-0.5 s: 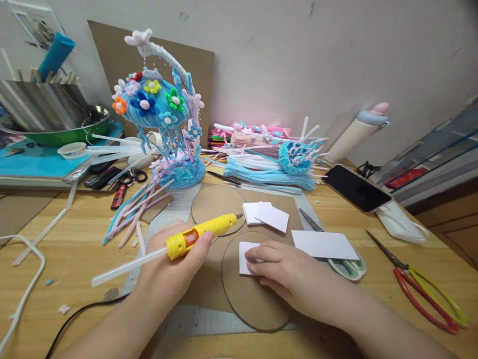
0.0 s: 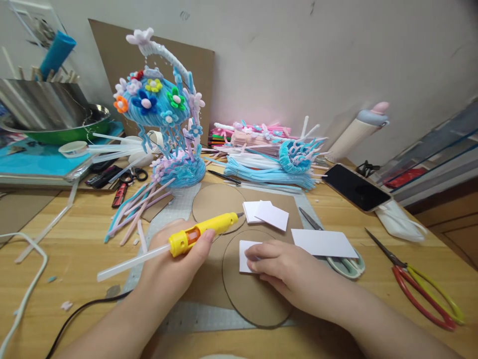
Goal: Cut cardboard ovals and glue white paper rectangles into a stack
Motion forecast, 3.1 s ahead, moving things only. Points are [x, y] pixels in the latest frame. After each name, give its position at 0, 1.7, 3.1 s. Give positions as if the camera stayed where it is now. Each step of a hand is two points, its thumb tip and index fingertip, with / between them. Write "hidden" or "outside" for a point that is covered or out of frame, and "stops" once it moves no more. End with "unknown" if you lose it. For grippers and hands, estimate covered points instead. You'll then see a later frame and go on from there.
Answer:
yellow hot glue gun: [202, 232] [205, 247] hidden
white paper rectangle: [273, 216] [267, 259] [277, 252]
left hand: [208, 227]/[210, 244] [202, 246]/[213, 264] unknown
right hand: [259, 269]/[247, 275] [281, 252]/[253, 235] [293, 243]/[262, 235]

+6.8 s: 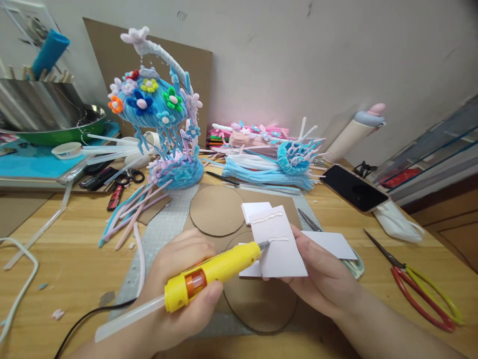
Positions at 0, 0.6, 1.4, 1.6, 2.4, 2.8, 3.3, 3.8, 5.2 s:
yellow hot glue gun: [211, 273] [205, 267] [207, 267] [209, 268] [209, 271] [209, 273] [216, 286] [214, 283] [214, 277]
white paper rectangle: [278, 243] [283, 242] [284, 240] [283, 238] [286, 228] [286, 242] [285, 246] [290, 246] [289, 248]
left hand: [224, 277]/[225, 277] [214, 267]/[198, 286] [217, 271]/[195, 287] [219, 272]/[214, 281] unknown
right hand: [293, 236]/[269, 223] [303, 236]/[275, 223] [306, 236]/[281, 218] [303, 232]/[275, 218] [304, 229]/[280, 211] [305, 246]/[277, 222] [301, 256]/[272, 224] [305, 258]/[274, 224] [307, 260]/[274, 222]

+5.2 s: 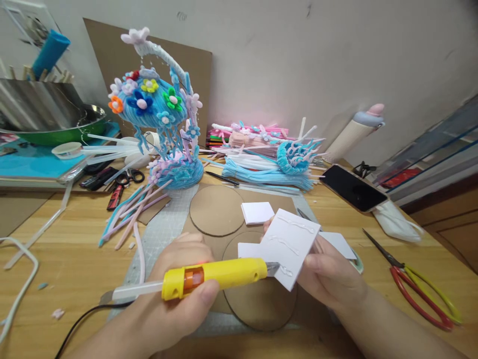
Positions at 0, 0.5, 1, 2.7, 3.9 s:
white paper rectangle: [288, 247] [289, 245] [291, 248] [299, 249] [302, 247]
left hand: [220, 278]/[208, 298] [224, 280]/[229, 288] [219, 277]/[209, 297] [211, 271]/[210, 290] [213, 267]/[208, 287]
right hand: [305, 259]/[274, 222] [308, 257]/[276, 223] [307, 258]/[276, 220] [318, 258]/[283, 220] [323, 260]/[286, 219]

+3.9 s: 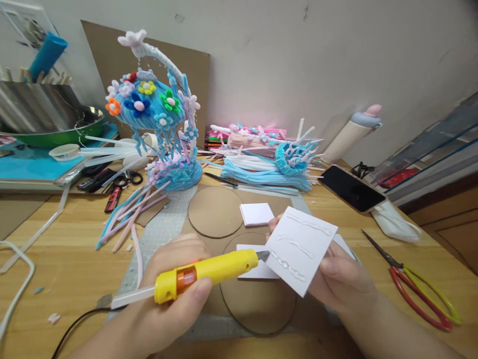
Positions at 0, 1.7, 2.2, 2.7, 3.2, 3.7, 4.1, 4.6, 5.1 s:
yellow hot glue gun: [206, 273] hidden [201, 276] [187, 244] [190, 233] [193, 233] [194, 233] [204, 224] [208, 228]
white paper rectangle: [300, 249] [302, 256] [298, 251] [316, 224] [255, 261] stops
right hand: [321, 262]/[284, 221] [331, 262]/[282, 224] [324, 247]/[276, 225] [335, 227]/[300, 205] [271, 277]/[246, 248] [270, 276]/[246, 248] [267, 276]/[243, 249] [262, 275]/[250, 237] [284, 284]/[264, 235]

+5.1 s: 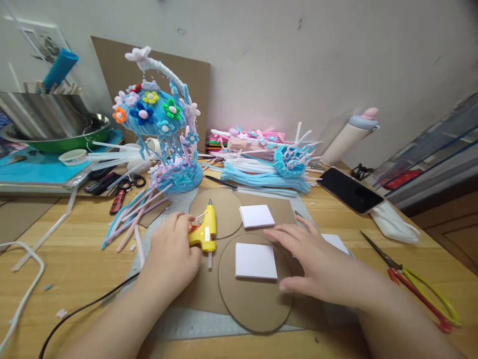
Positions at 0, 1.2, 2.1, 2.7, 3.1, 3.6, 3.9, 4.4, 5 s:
white paper rectangle: [255, 260] [257, 259] [258, 260] [258, 260] [258, 260] [258, 259] [253, 260] [261, 274] [247, 278]
stack of white paper rectangles: [255, 265] [261, 264] [261, 263] [259, 264] [259, 263] [258, 263] [253, 263] [265, 275] [252, 278]
left hand: [187, 243]/[197, 223] [246, 274]/[251, 247] [240, 269]/[258, 272] [234, 268]/[259, 271] [231, 268]/[258, 270] [225, 262]/[241, 263] [226, 275]/[237, 288] [253, 312]/[241, 231] [254, 325]/[245, 230]
right hand: [281, 283]/[262, 235] [282, 277]/[269, 255] [278, 268]/[275, 283] [277, 267]/[278, 284] [277, 269]/[279, 285] [267, 273]/[254, 238] [258, 279]/[239, 231] [270, 264]/[247, 228] [254, 262]/[242, 239]

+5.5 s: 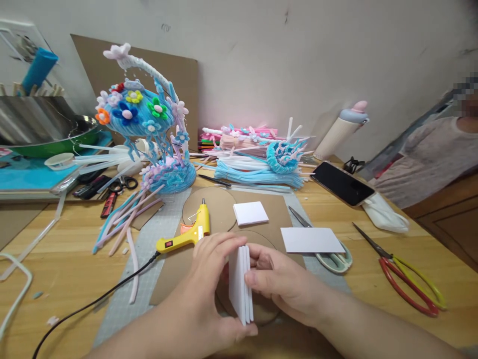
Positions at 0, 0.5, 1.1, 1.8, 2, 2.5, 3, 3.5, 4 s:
white paper rectangle: [237, 284] [238, 297] [245, 263] [235, 266] [235, 272] [235, 248] [236, 260] [237, 261] [236, 271]
stack of white paper rectangles: [243, 284] [245, 297] [250, 263] [235, 272] [235, 278] [235, 254] [236, 266] [236, 266] [241, 271]
left hand: [248, 327]/[246, 243] [246, 327]/[256, 257] outside/[233, 242] [238, 276]/[243, 272] [238, 278]/[242, 275] [218, 252]/[219, 238] [233, 271]/[235, 259] [232, 270]/[233, 260] [237, 295]/[239, 246]
right hand: [245, 279]/[229, 257] [245, 290]/[226, 261] [241, 296]/[238, 246] [249, 274]/[238, 268] [251, 279]/[236, 272] [258, 260]/[252, 254] [247, 274]/[239, 258] [248, 271]/[240, 265] [264, 334]/[243, 238]

